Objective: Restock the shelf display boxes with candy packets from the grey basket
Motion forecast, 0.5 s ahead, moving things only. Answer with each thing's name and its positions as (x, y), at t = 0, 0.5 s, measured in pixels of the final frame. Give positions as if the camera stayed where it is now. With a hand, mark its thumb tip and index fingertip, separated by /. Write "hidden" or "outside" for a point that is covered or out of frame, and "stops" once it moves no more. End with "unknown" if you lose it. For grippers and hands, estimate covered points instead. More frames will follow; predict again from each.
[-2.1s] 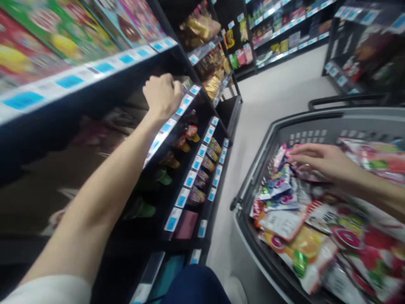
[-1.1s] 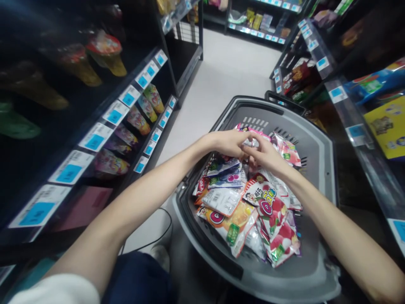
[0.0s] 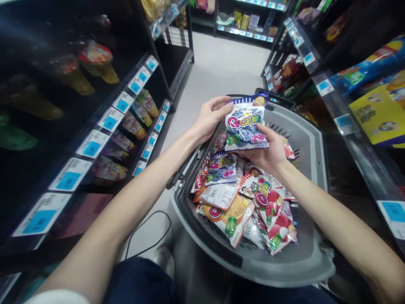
blue-purple gummy candy packet: (246, 124) (234, 123)
left hand: (238, 102)/(233, 99) (231, 98)/(223, 98)
right hand: (254, 123)/(242, 123) (225, 150)/(227, 147)

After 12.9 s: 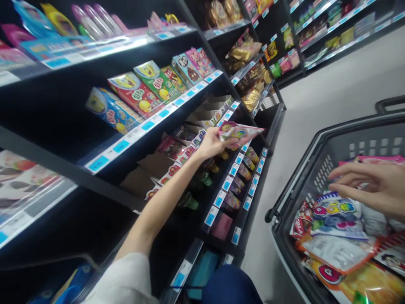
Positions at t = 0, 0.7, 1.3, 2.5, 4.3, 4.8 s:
pink peach gummy packet: (239, 133) (170, 139) (174, 144) (171, 147) stops
left hand: (241, 141)/(235, 139) (176, 145)/(169, 142) (179, 151)/(170, 138) (189, 161)/(190, 157) unknown
right hand: (332, 184)/(331, 180) (327, 197)/(328, 198) (325, 198)/(325, 200) (325, 201)/(325, 203) unknown

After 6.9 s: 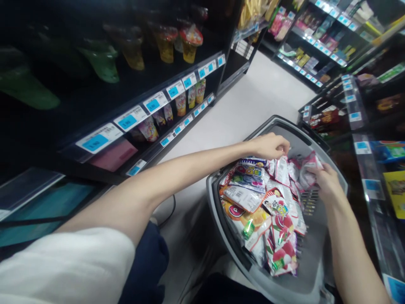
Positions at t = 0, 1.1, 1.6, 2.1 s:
pink peach gummy packet: hidden (287, 161) (302, 161) (300, 160)
left hand: (280, 154)/(284, 156) (307, 150)/(301, 154) (288, 153)/(289, 149) (282, 155)/(288, 148)

